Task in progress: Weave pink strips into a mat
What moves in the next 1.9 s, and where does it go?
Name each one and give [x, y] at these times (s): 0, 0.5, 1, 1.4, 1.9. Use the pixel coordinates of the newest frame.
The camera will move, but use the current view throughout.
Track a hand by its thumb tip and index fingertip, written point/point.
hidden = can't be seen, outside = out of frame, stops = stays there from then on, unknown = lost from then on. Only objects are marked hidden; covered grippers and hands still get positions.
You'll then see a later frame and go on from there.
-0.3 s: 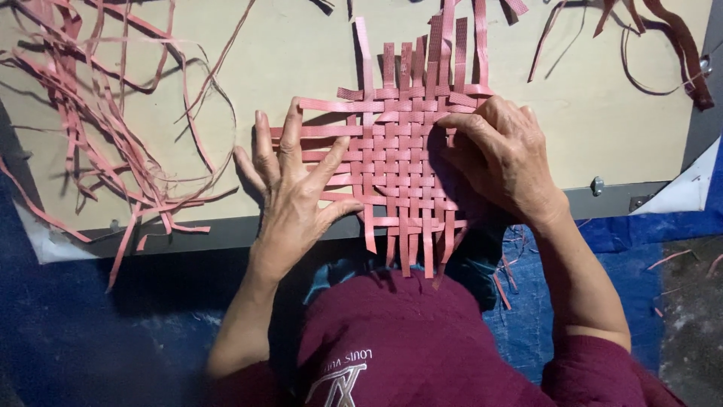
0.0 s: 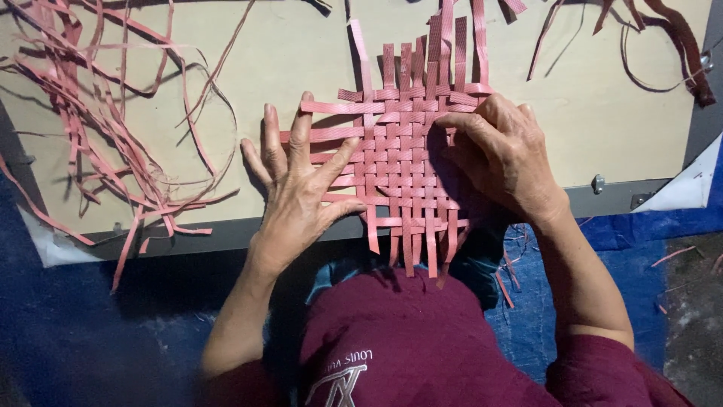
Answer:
left hand: [366, 211]/[360, 141] [366, 181]/[361, 145] [375, 185]/[356, 148] [381, 191]/[373, 121] [377, 192]/[395, 92]
right hand: [448, 137]/[442, 119] [481, 120]/[505, 104] [485, 123]/[481, 80] [480, 126]/[483, 88] [482, 120]/[487, 85]

